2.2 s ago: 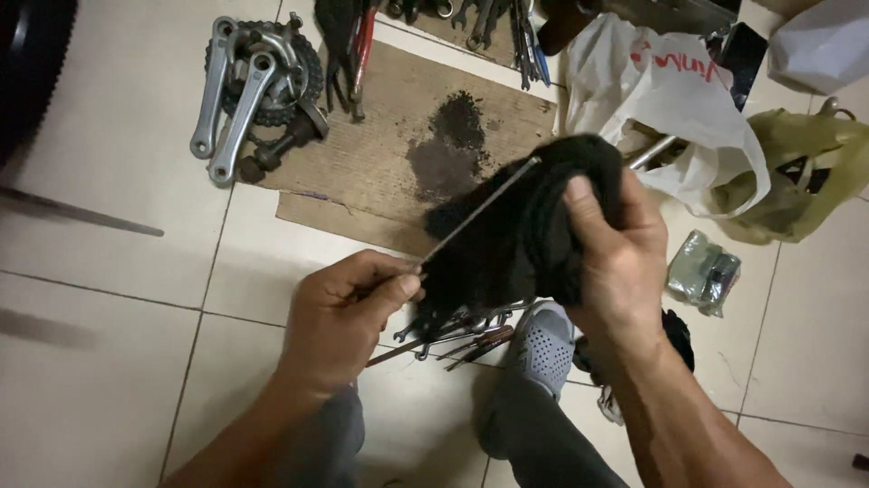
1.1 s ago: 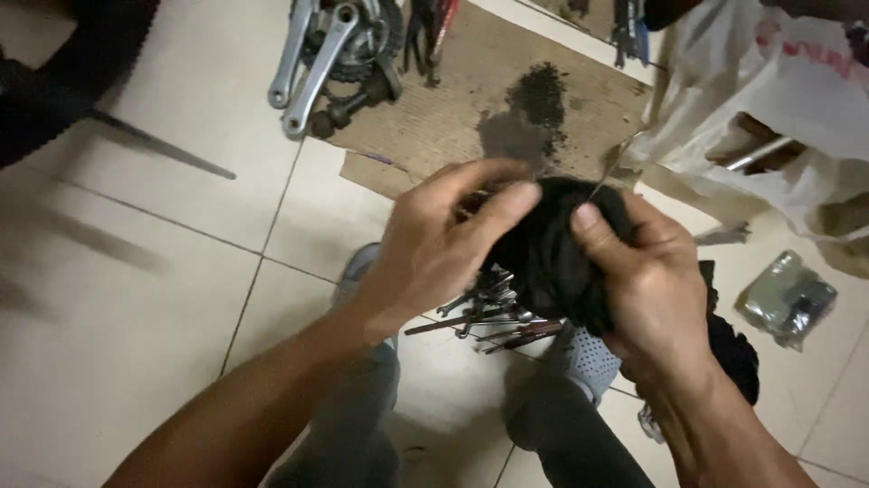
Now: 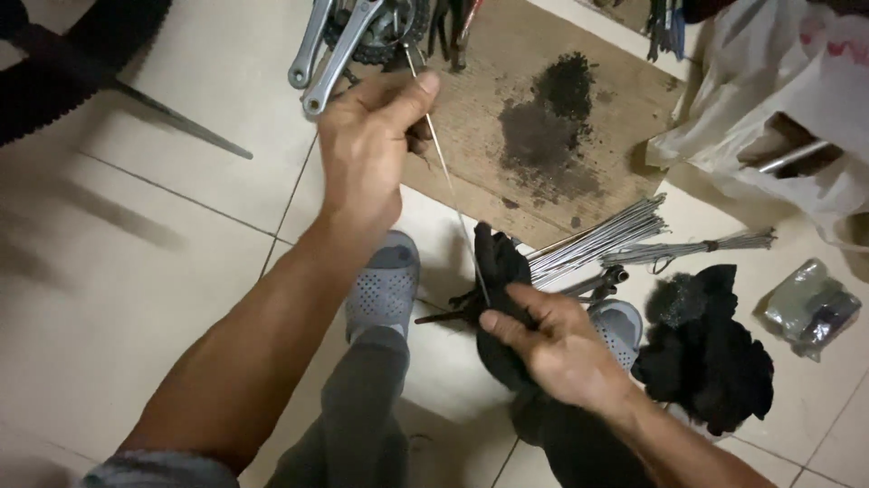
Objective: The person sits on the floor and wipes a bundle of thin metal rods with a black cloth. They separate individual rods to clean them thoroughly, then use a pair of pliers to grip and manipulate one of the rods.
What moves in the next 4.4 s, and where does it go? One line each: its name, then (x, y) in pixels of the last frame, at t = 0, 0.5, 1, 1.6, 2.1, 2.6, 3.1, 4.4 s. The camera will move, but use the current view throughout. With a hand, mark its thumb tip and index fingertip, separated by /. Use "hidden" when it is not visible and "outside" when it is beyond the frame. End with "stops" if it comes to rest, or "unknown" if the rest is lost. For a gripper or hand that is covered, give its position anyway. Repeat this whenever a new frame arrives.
thin metal bicycle spoke: (448, 176) (487, 159) (461, 139) (455, 124) (515, 166) (544, 173) (550, 174) (531, 162)
black wiping cloth: (502, 312) (503, 309) (488, 388) (496, 390) (510, 314) (516, 313) (522, 308) (535, 300)
left hand: (437, 79)/(430, 93) (510, 190)/(497, 187) (469, 153)/(461, 140) (458, 144)/(450, 139) (530, 153)/(521, 146) (553, 190)/(551, 186) (558, 185)/(552, 186) (544, 189)/(541, 188)
right hand: (485, 314)/(496, 327) (496, 309)/(509, 331) (470, 414)/(474, 389) (477, 403)/(474, 407) (538, 275)/(524, 287) (541, 282)/(534, 278) (555, 281)/(542, 282) (555, 265)/(550, 269)

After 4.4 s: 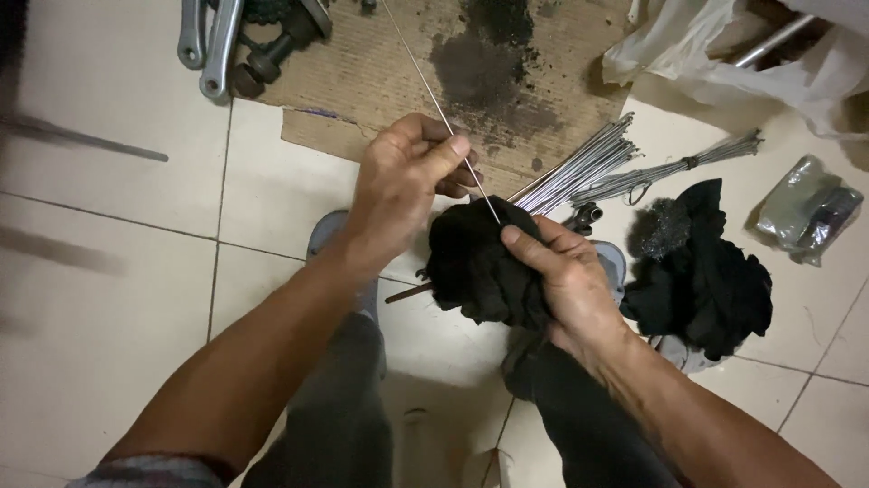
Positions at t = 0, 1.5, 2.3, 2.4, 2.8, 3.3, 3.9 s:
thin metal bicycle spoke: (440, 108) (443, 102) (432, 77) (436, 84) (446, 101) (447, 93) (449, 83)
black wiping cloth: (485, 266) (456, 305) stops
left hand: (464, 138)/(464, 138) (456, 121)/(466, 115) (465, 141)/(468, 134) (466, 139)/(469, 134) (475, 149)/(475, 144) (484, 157)/(477, 156) (493, 140)/(476, 146)
right hand: (488, 228)/(486, 232) (500, 220)/(498, 216) (498, 232)/(485, 238) (496, 235)/(485, 240) (499, 236)/(490, 241) (499, 242)/(492, 247) (500, 233)/(491, 237)

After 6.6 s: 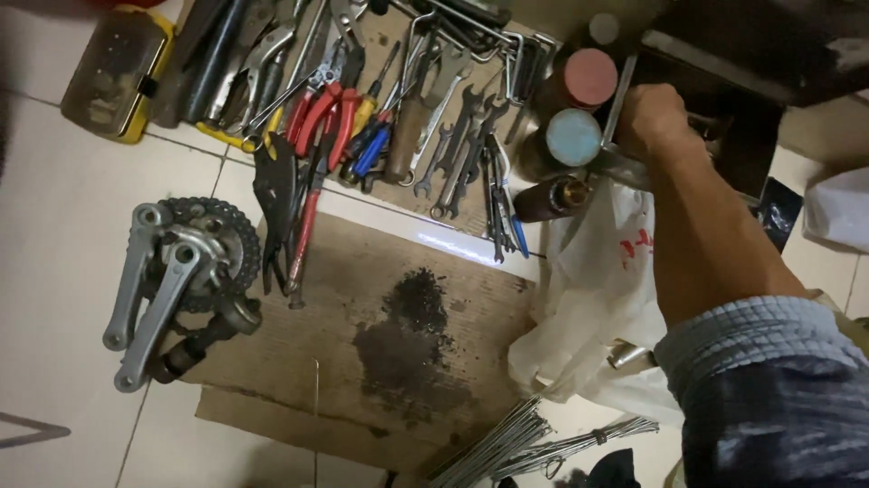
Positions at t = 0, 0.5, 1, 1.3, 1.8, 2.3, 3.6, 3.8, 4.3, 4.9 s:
round metal spoke wrench: hidden hidden (618, 267) outside outside outside outside outside outside outside
right hand: (640, 123)/(642, 127) (643, 115)/(654, 98) (622, 276)/(629, 277) outside outside outside outside outside outside outside

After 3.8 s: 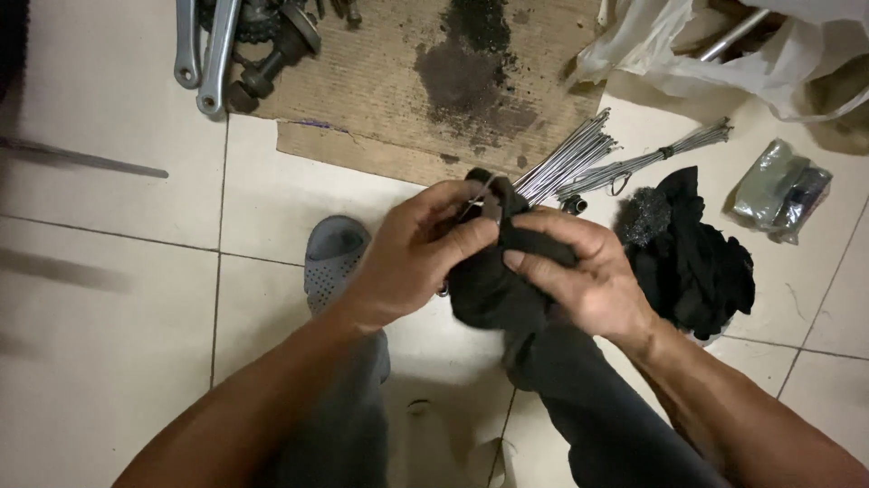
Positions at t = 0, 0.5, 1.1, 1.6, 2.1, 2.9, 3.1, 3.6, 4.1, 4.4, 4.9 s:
thin metal bicycle spoke: (485, 188) (482, 126) (504, 141) (521, 130) (449, 130) (435, 145) (439, 149) (440, 158) (439, 162) (451, 173) (446, 170)
black wiping cloth: (500, 268) (533, 258) (525, 267) (498, 294) stops
round metal spoke wrench: (490, 207) (459, 197) (486, 206) (504, 198) (526, 210) (509, 215) (507, 215) (515, 216) (514, 227) stops
left hand: (496, 224)/(496, 190) (449, 196)/(459, 179) (477, 205)/(493, 197) (494, 205)/(505, 190) (462, 152)/(476, 140) (440, 141)/(445, 129) (440, 141)/(445, 129) (438, 152)/(449, 135) (434, 154)/(442, 143) (443, 163)/(452, 158) (443, 165)/(450, 159)
right hand: (507, 265)/(500, 233) (584, 235)/(577, 217) (523, 255)/(520, 233) (498, 223)/(504, 183) (519, 216)/(531, 199) (503, 246)/(506, 188) (501, 248)/(505, 189) (500, 249)/(518, 192) (490, 258)/(526, 214) (488, 252)/(532, 216) (488, 252)/(532, 218)

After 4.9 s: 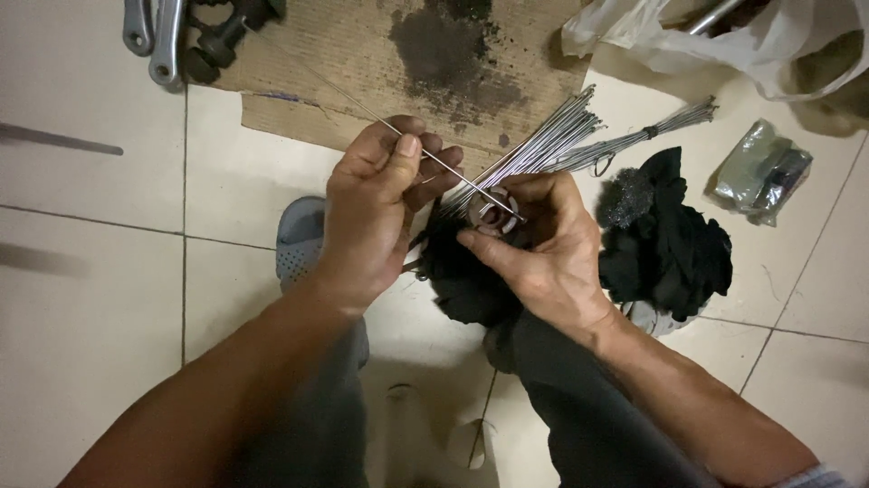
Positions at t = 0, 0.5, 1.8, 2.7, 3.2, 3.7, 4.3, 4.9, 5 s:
thin metal bicycle spoke: (418, 146) (413, 148) (399, 137) (400, 141) (373, 126) (378, 130) (377, 131) (357, 123) (356, 124)
round metal spoke wrench: (493, 211) (492, 209) (501, 200) (496, 203) (496, 197) (498, 190) (500, 192) (510, 187) (508, 189)
left hand: (414, 140)/(422, 134) (412, 143)/(421, 135) (411, 139)/(419, 135) (424, 148)/(430, 146) (413, 143)/(421, 134) (419, 149)/(424, 144) (411, 140)/(416, 136) (391, 131)/(394, 124) (393, 132)/(397, 127)
right hand: (464, 235)/(510, 198) (464, 228)/(508, 191) (472, 227)/(504, 175) (463, 216)/(517, 192) (474, 226)/(493, 174) (483, 212)/(506, 164) (482, 216)/(504, 163) (498, 218)/(519, 164) (493, 218)/(515, 165)

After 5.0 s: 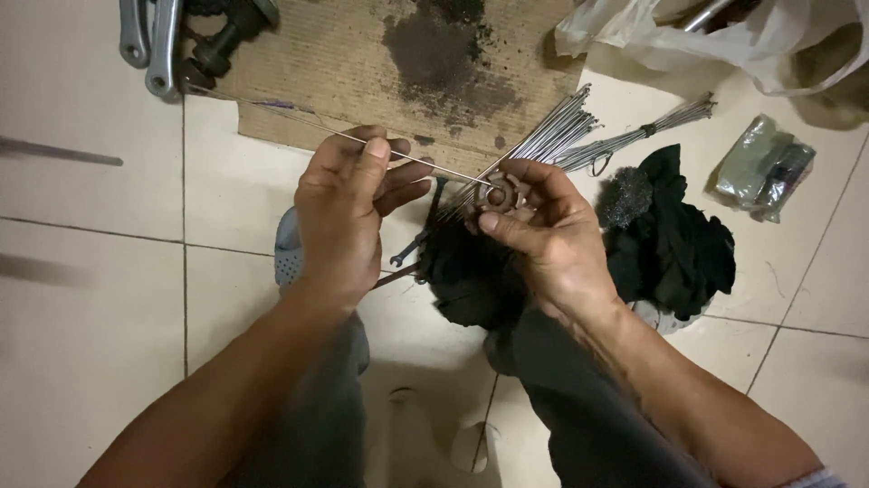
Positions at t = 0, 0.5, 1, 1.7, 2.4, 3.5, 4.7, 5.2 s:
thin metal bicycle spoke: (342, 134) (348, 132) (347, 125) (334, 113) (343, 120) (369, 122) (502, 76) (506, 72)
round metal spoke wrench: (497, 195) (499, 204) (496, 206) (494, 205) (490, 211) (493, 221) (582, 173) (575, 178)
left hand: (379, 141)/(383, 137) (381, 143)/(388, 136) (379, 137)/(385, 130) (379, 136)/(388, 127) (372, 134)/(382, 123) (384, 128)/(398, 116) outside outside
right hand: (483, 224)/(504, 171) (494, 203)/(497, 175) (485, 212)/(493, 178) (492, 212)/(489, 181) (485, 224)/(490, 185) (482, 214)/(499, 198) (581, 168)/(593, 162) (587, 172)/(599, 166)

